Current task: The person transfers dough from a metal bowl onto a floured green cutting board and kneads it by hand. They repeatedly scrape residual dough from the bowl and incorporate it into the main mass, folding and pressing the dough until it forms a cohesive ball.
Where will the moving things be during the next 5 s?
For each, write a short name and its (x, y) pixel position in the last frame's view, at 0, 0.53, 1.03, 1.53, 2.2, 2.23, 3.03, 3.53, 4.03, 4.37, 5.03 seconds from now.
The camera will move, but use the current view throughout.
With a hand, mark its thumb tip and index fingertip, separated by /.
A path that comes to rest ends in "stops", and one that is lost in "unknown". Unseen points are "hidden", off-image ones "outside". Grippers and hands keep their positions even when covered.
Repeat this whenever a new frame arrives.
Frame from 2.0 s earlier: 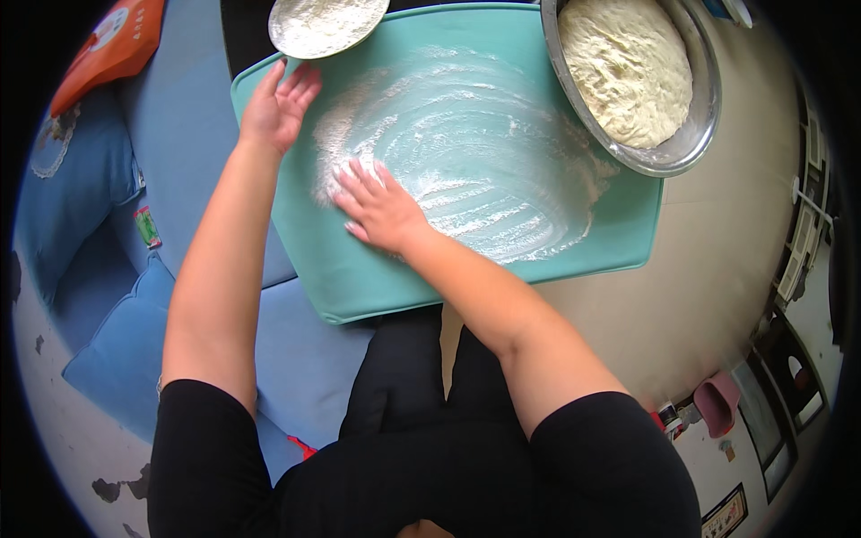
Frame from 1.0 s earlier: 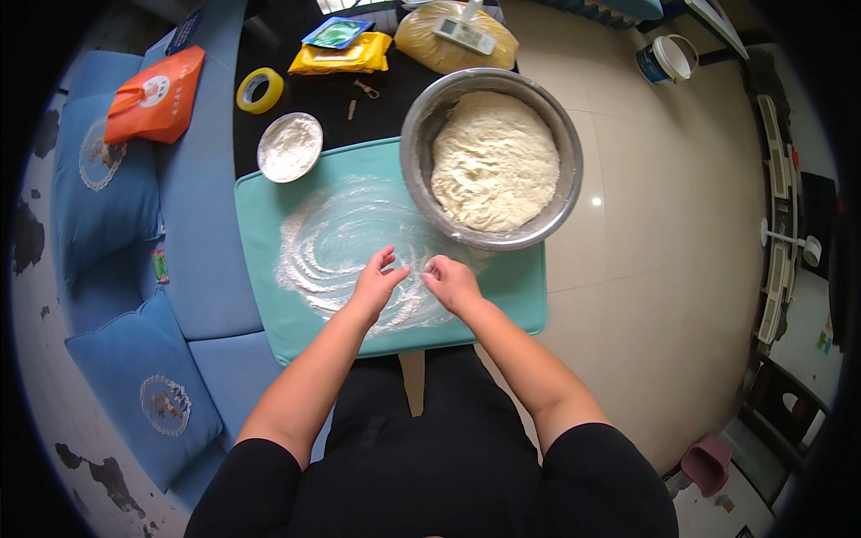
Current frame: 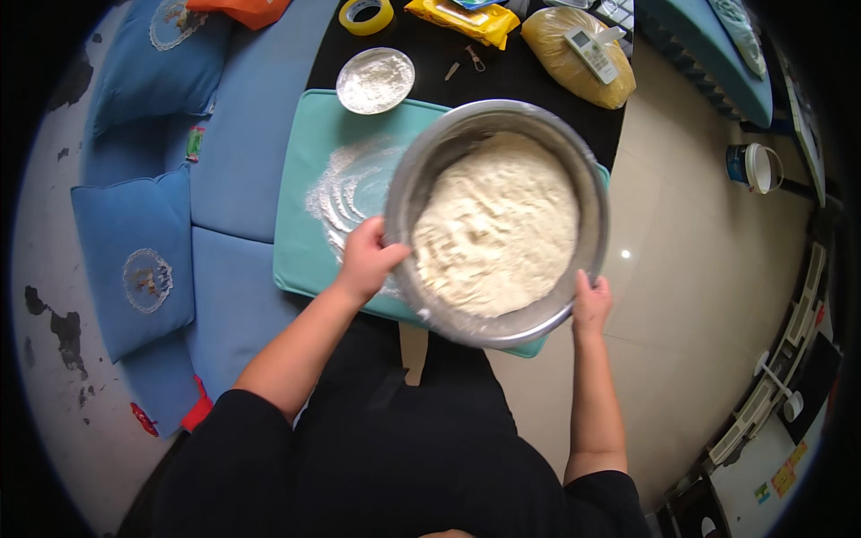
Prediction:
large metal mixing bowl: (496, 223) (255, 244) (269, 232) (266, 229) (250, 206) (251, 207) (258, 224) (254, 224) (252, 221) (253, 218) (256, 208)
mass of pale dough: (495, 225) (255, 247) (274, 234) (266, 233) (260, 207) (259, 207) (261, 224) (254, 224) (254, 222) (254, 218) (259, 210)
left hand: (408, 247)/(405, 234) (232, 291)/(218, 307) (230, 287)/(212, 301) (240, 273)/(224, 273) (247, 273)/(228, 253) (244, 273)/(225, 254) (219, 269)/(201, 238) (221, 272)/(202, 247) (221, 272)/(205, 247) (223, 272)/(207, 247) (229, 268)/(211, 251)
right hand: (581, 271)/(582, 287) (359, 273)/(370, 267) (325, 290)/(357, 271) (316, 287)/(338, 272) (372, 88)/(376, 77) (372, 86)/(377, 76) (324, 228)/(323, 225) (320, 224)/(321, 223) (334, 211)/(332, 212) (367, 188)/(357, 187) (485, 147)/(488, 142)

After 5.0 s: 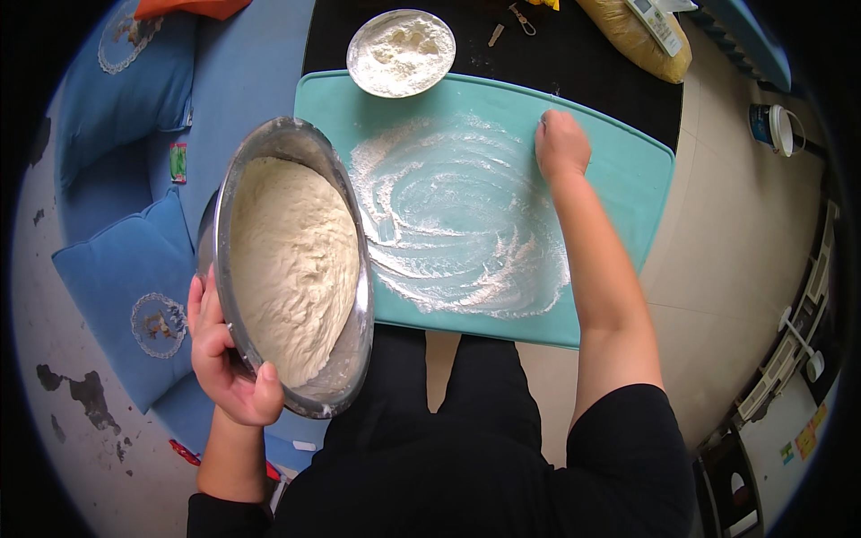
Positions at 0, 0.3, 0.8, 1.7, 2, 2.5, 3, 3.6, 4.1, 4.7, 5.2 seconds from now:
large metal mixing bowl: (287, 266) (280, 269) (279, 276) (290, 277) (289, 274) (294, 266) (293, 267) (274, 268) (267, 272) (274, 275) (279, 279)
mass of pale dough: (293, 269) (287, 270) (287, 276) (297, 273) (301, 259) (308, 249) (303, 261) (307, 271) (309, 247) (315, 240) (317, 254)
left hand: (270, 358)/(236, 336) (259, 362)/(216, 314) (250, 372)/(193, 305) (260, 359)/(203, 287) (261, 363)/(198, 287) (256, 352)/(201, 278) (252, 356)/(193, 282) (220, 350)/(171, 290) (204, 335)/(161, 274) (220, 348)/(174, 287) (236, 350)/(195, 290)
right hand: (541, 125)/(544, 118) (419, 184)/(420, 160) (221, 254)/(216, 229) (237, 205)/(235, 192) (238, 322)/(230, 314) (221, 245)/(218, 234) (249, 208)/(244, 201) (235, 227)/(240, 223) (293, 349)/(283, 346) (316, 347)/(311, 342) (415, 245)/(423, 254)

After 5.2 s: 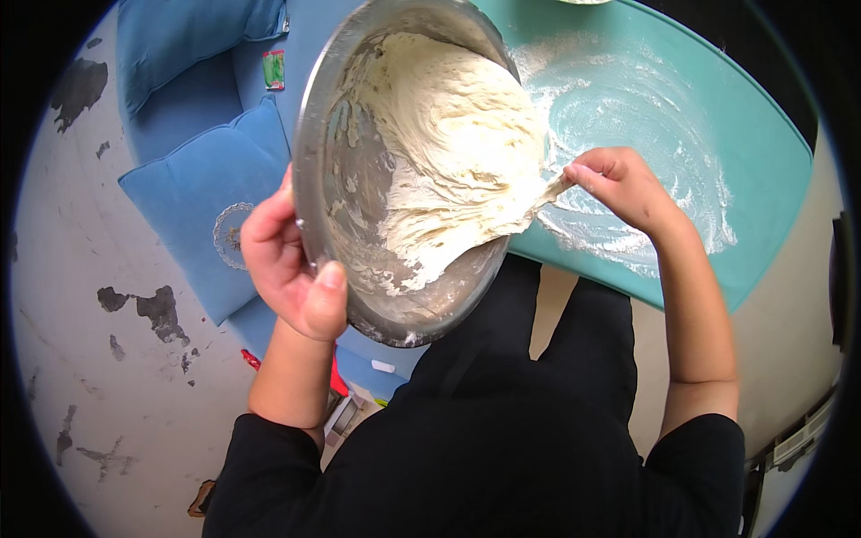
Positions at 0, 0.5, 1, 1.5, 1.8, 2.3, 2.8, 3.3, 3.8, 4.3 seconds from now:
large metal mixing bowl: (410, 172) (426, 167) (422, 159) (404, 153) (411, 157) (429, 159) (439, 159) (462, 160) (446, 169) (446, 165)
mass of pale dough: (460, 151) (469, 146) (472, 136) (451, 127) (455, 138) (465, 161) (478, 163) (496, 164) (497, 158) (514, 147)
left hand: (334, 264)/(282, 182) (365, 278)/(313, 189) (378, 279)/(329, 188) (362, 281)/(309, 196) (354, 279)/(300, 195) (367, 277)/(311, 184) (391, 294)/(335, 190) (415, 300)/(357, 193) (398, 297)/(344, 203) (403, 287)/(356, 178)
right hand: (571, 165)/(574, 178) (649, 128)/(651, 149) (644, 93)/(646, 96) outside (474, 42)/(458, 45) (404, 81)/(383, 70) (388, 75)/(391, 57) (414, 89)/(419, 84) (450, 135)/(454, 134) (470, 180)/(471, 172)

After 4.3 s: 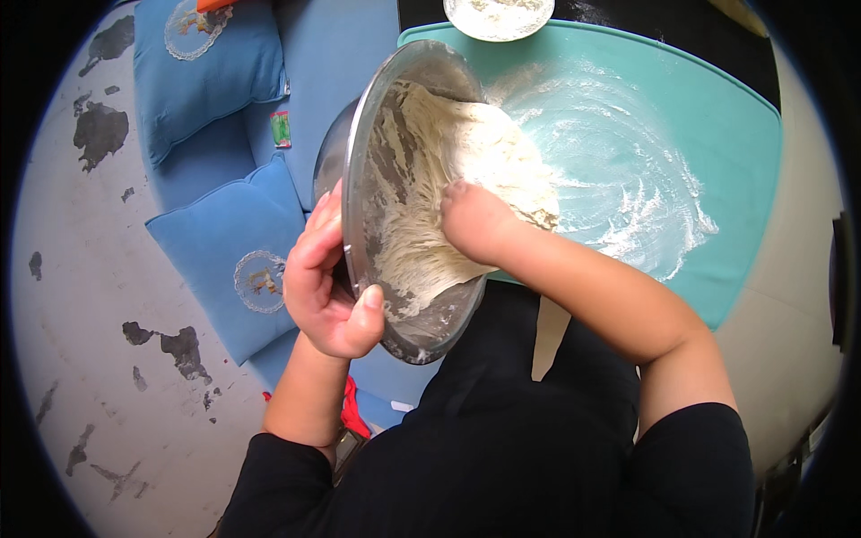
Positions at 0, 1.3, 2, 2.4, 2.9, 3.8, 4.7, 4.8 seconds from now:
large metal mixing bowl: (404, 202) (414, 189) (397, 179) (386, 182) (404, 203) (393, 189) (416, 197) (412, 200)
mass of pale dough: (478, 182) (512, 185) (493, 177) (477, 175) (527, 186) (526, 194) (578, 177) (599, 173)
left hand: (380, 295)/(341, 217) (432, 299)/(399, 222) (390, 277)/(354, 208) (382, 277)/(344, 207) (374, 292)/(332, 221) (415, 280)/(388, 200) (417, 269)/(386, 183) (411, 267)/(380, 185)
right hand: (455, 216)/(456, 209) (443, 190)/(448, 190) (508, 8)/(514, 10) (506, 7)/(509, 5) (440, 215)/(443, 203) (485, 121)/(492, 118) (605, 197)/(604, 191) (641, 194)/(641, 184)

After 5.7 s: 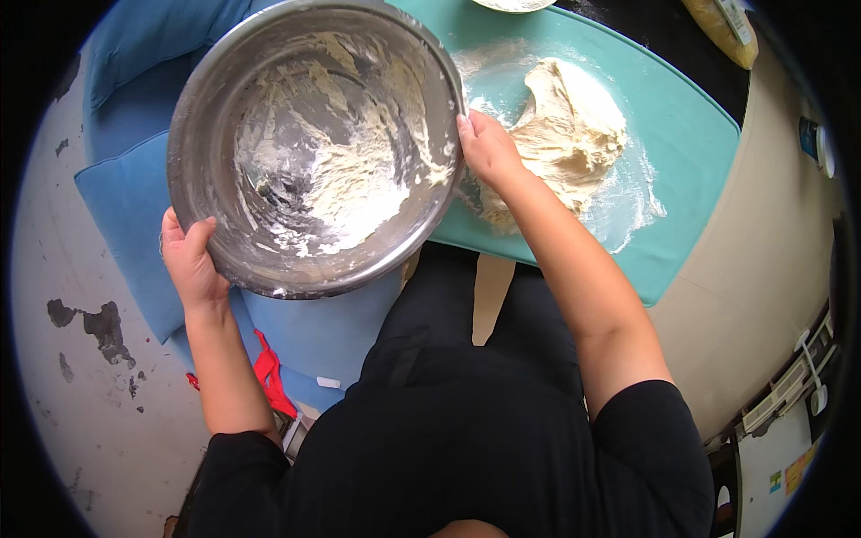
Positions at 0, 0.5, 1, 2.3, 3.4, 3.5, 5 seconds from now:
large metal mixing bowl: (316, 148) (295, 148) (320, 189) (323, 193) (314, 187) (314, 188) (318, 195)
mass of pale dough: (558, 141) (552, 146) (550, 147) (535, 126) (461, 108) (461, 108) (486, 143)
left hand: (209, 217)/(198, 201) (216, 229)/(205, 214) (245, 258)/(235, 246) (257, 261)/(243, 261) (272, 243)/(258, 257) (272, 244)/(258, 258) (266, 239)/(255, 255)
right hand: (463, 116)/(463, 123) (514, 193)/(524, 163) (536, 221)/(538, 198) (579, 187)/(579, 169) outside outside (528, 113)/(528, 82)

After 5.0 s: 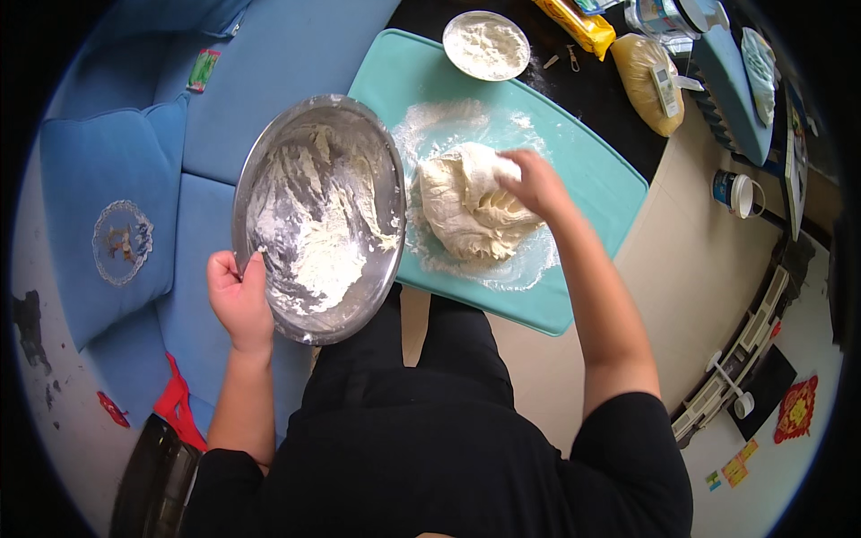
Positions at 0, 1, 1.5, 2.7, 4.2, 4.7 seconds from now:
large metal mixing bowl: (319, 219) (317, 217) (319, 215) (321, 221) (536, 242) (551, 275)
mass of pale dough: (478, 202) (482, 206) (478, 207) (494, 215) hidden (470, 205)
left hand: (256, 253)/(243, 268) (262, 252)/(247, 267) (259, 252)/(244, 264) (253, 249)/(242, 263) (492, 311)/(487, 288) (487, 262)/(478, 242)
right hand: (497, 177)/(500, 152) (496, 246)/(499, 234) (429, 165)/(446, 152) (516, 271)/(509, 246) (585, 309)/(573, 299) (604, 315)/(608, 296)

